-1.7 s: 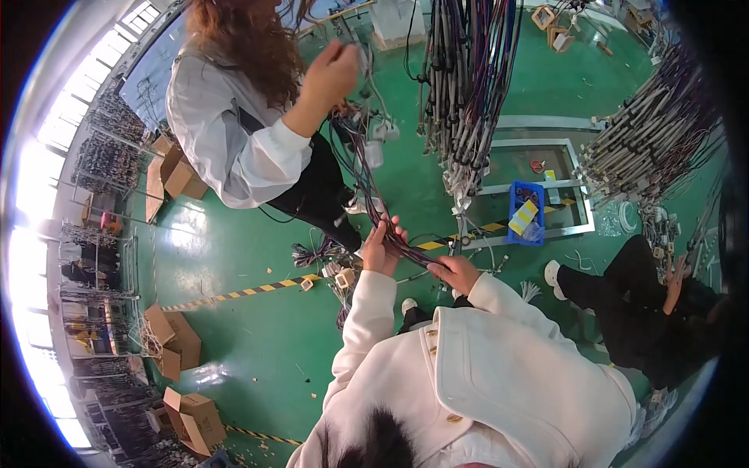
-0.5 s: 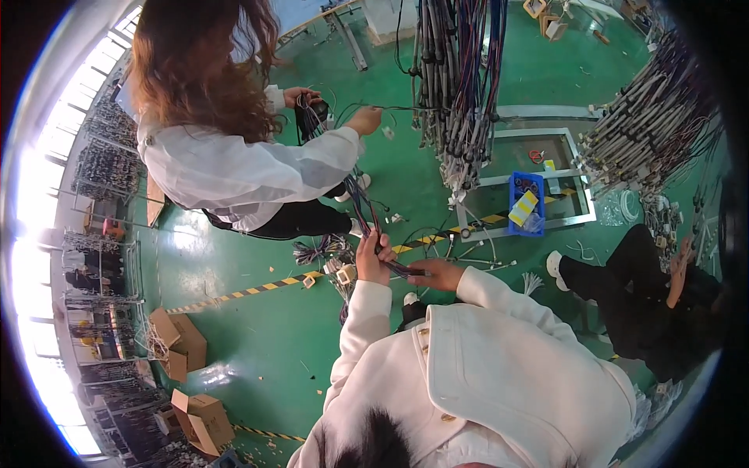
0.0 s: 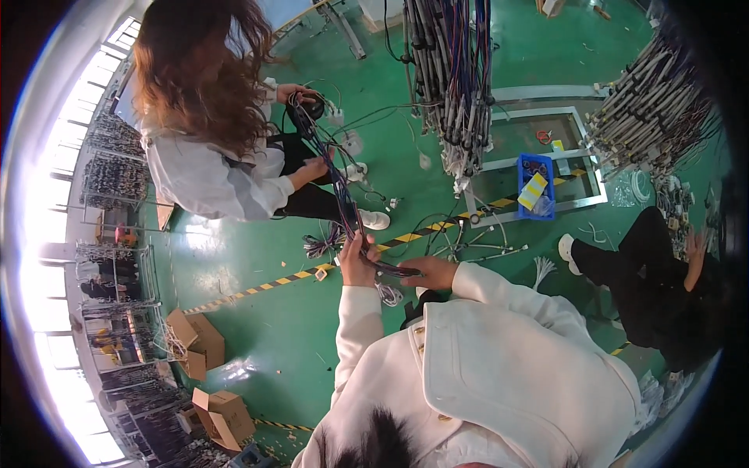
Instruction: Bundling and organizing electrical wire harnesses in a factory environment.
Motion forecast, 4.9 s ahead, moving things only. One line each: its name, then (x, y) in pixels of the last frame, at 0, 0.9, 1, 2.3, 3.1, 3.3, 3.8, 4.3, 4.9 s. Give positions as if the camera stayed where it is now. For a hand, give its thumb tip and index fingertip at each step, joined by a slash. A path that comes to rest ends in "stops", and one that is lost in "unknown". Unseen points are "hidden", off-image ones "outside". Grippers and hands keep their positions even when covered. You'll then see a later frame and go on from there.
bundle of multicolored wire harnesses: (352, 225) (346, 222) (345, 223) (337, 227) (305, 239) (303, 243) (307, 242) (315, 243) (326, 234)
left hand: (357, 236)/(361, 233) (351, 236)/(356, 232) (350, 237)/(354, 232) (341, 238)/(344, 240) (304, 252)/(309, 258) (300, 257)/(303, 262) (311, 249)/(318, 244) (312, 254)/(321, 250) (320, 245)/(327, 246)
right hand: (405, 284)/(400, 269) (400, 279)/(398, 271) (400, 278)/(399, 272) (383, 270)/(380, 262) (403, 285)/(406, 275) (403, 289)/(406, 279) (402, 290)/(409, 281) (390, 294)/(397, 288) (397, 290)/(406, 284)

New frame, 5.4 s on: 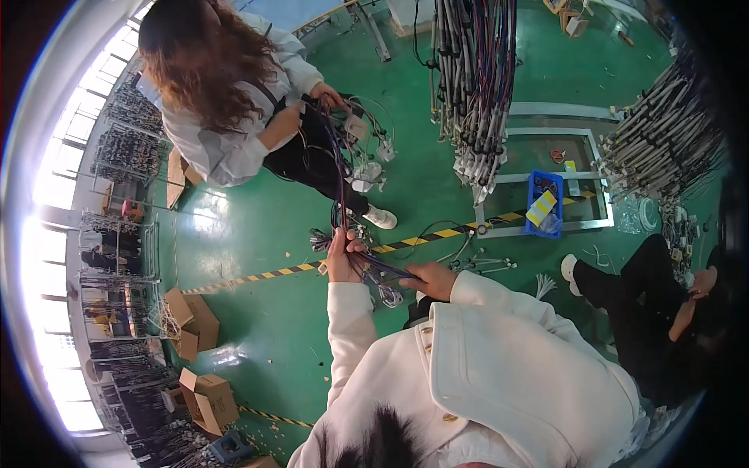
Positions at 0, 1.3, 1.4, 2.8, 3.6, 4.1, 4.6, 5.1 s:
bundle of multicolored wire harnesses: (343, 222) (331, 227) (330, 227) (388, 209) (408, 202) (406, 203) (411, 202) (395, 197)
left hand: (336, 230)/(344, 232) (335, 235)/(342, 229) (335, 235)/(342, 229) (396, 225)/(399, 217) (415, 220)/(421, 208) (411, 219)/(419, 208) (404, 216)/(409, 205) (399, 211)/(405, 200)
right hand: (402, 284)/(410, 280) (400, 286)/(401, 278) (400, 285)/(400, 278) (415, 263)/(422, 266) (427, 249)/(429, 249) (427, 244)/(427, 248) (426, 233)/(424, 237) (416, 242)/(416, 241)

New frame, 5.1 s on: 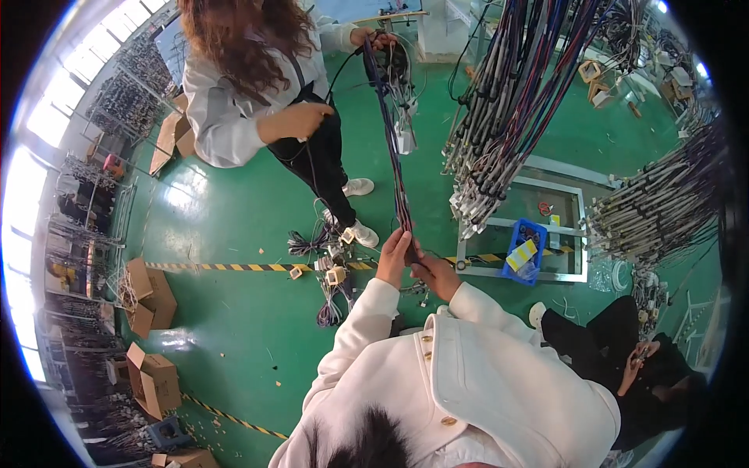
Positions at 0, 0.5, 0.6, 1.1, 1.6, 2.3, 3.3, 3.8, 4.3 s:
bundle of multicolored wire harnesses: (405, 220) (393, 219) (393, 218) (397, 215) (410, 217) (426, 226) (469, 233) (478, 230) (440, 271)
left hand: (408, 234)/(414, 225) (397, 233)/(406, 228) (397, 232)/(405, 227) (401, 229)/(407, 221) (417, 234)/(421, 222) (436, 238)/(442, 229) (407, 222)/(407, 216) (441, 260)/(452, 259) (424, 356)/(427, 346)
right hand: (416, 267)/(415, 266) (408, 274)/(407, 264) (407, 273)/(406, 263) (409, 266)/(410, 257) (425, 263)/(423, 260) (445, 250)/(438, 247) (476, 265)/(483, 278) (491, 248)/(487, 251) (447, 288)/(438, 287)

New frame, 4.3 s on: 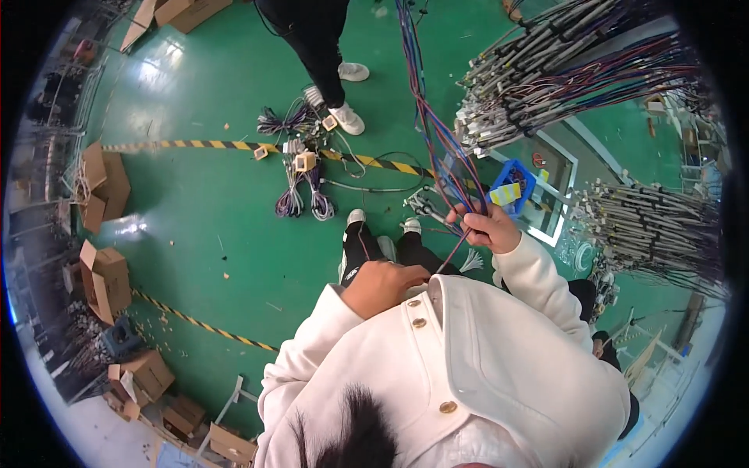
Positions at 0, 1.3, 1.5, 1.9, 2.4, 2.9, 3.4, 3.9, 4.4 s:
bundle of multicolored wire harnesses: (462, 193) (622, 126) (626, 115) (599, 71) (508, 92) (481, 108) (428, 132) (322, 134) (258, 165)
left hand: (420, 292)/(426, 279) (294, 302)/(292, 293) (351, 257)/(353, 236) (408, 200)/(403, 189) (289, 240)/(290, 207) (313, 291)/(316, 286) (432, 142)/(447, 150) (365, 144)/(389, 161) (325, 157)/(354, 173)
right hand: (468, 217)/(452, 210) (633, 139)/(623, 156) (639, 131)/(627, 152) (593, 58)/(582, 79) (511, 91)/(506, 111) (490, 119)/(483, 138) (423, 177)/(416, 164) (402, 239)/(407, 232) (375, 263)/(381, 266)

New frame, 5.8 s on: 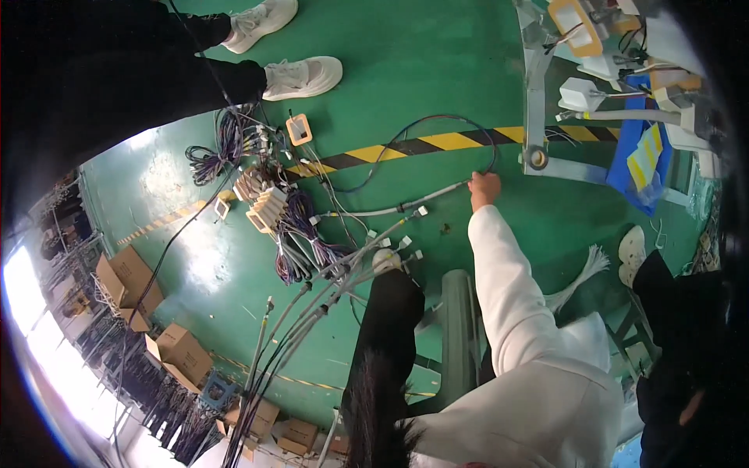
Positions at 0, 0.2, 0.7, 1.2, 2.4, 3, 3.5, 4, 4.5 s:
bundle of multicolored wire harnesses: (258, 386) (259, 433) hidden hidden hidden hidden hidden hidden hidden
blue and red wire harness with gray sleeve: (468, 123) (447, 151) hidden hidden hidden hidden hidden hidden hidden
right hand: (470, 174)/(473, 184) (469, 165)/(466, 168) unknown

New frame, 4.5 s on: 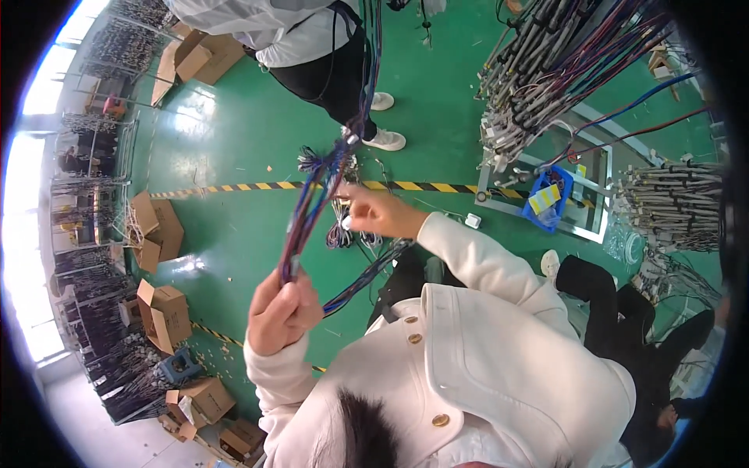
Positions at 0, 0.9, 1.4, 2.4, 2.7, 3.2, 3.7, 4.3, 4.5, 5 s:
bundle of multicolored wire harnesses: (290, 263) (416, 219) (452, 220) (288, 138) (321, 131) (294, 142) (292, 168) (336, 139) (292, 238) (316, 234)
blue and red wire harness with gray sleeve: hidden (486, 195) (527, 212) hidden hidden hidden (637, 106) (637, 106) (637, 106) hidden
left hand: (285, 288)/(296, 295) (432, 234)/(444, 216) (481, 226)/(488, 209) (280, 141)/(289, 148) (317, 134)/(326, 145) (291, 148)/(300, 155) (292, 171)/(302, 178) (336, 145)/(356, 157) (278, 126)/(291, 140) (211, 161)/(215, 158)
right hand: (359, 227)/(344, 193) (528, 200)/(527, 200) (526, 225)/(539, 225) unknown

